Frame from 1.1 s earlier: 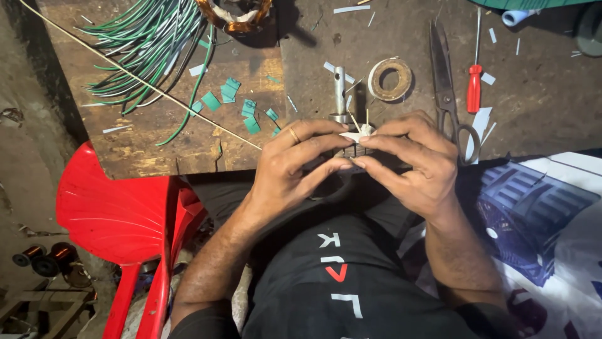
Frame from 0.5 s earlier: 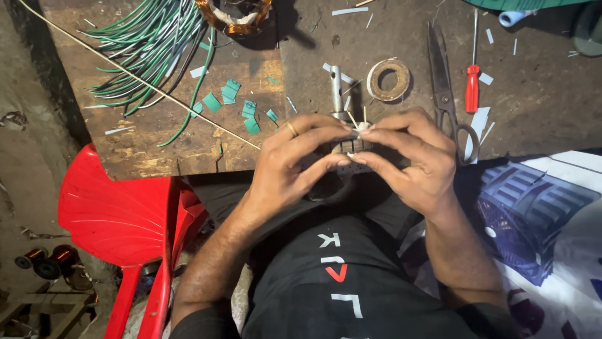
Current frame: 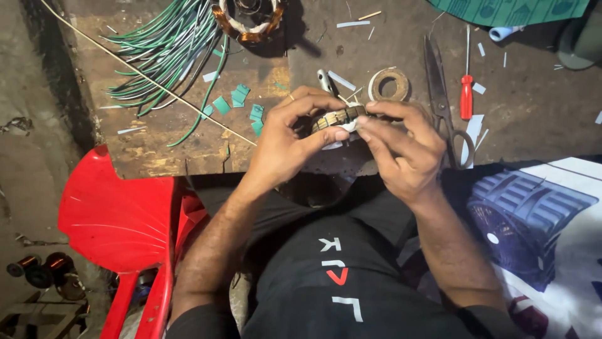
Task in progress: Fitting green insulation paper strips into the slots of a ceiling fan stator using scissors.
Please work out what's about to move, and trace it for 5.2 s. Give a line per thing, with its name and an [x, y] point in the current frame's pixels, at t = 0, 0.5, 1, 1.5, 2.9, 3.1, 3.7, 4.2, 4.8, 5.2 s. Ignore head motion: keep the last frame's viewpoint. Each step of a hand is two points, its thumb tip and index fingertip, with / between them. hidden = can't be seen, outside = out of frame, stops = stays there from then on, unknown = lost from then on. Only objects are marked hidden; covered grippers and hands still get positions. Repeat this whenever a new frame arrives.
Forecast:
left hand: [346, 138]/[342, 108] [344, 127]/[339, 108] [344, 126]/[340, 108] [343, 126]/[339, 108] [341, 128]/[336, 108] [342, 128]/[337, 108] [338, 128]/[340, 105] [340, 127]/[343, 105] [342, 125]/[343, 100] [345, 123]/[344, 97]
right hand: [362, 131]/[365, 117] [354, 119]/[355, 99] [352, 122]/[353, 100] [350, 121]/[351, 101] [355, 123]/[351, 103] [355, 125]/[353, 104] [372, 118]/[366, 102] [372, 135]/[357, 119] stops

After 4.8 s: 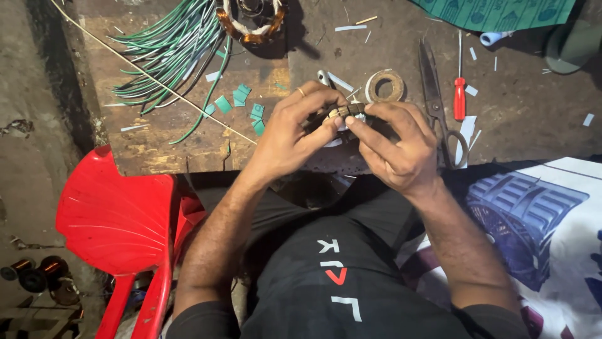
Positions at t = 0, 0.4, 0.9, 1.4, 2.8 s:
ceiling fan stator with metal shaft: [344, 119] [345, 118] [348, 117] [349, 117] [343, 134]
right hand: [364, 134]/[351, 119] [367, 132]/[354, 115] [376, 122]/[372, 103] [372, 125]/[371, 105] [349, 163]/[382, 119]

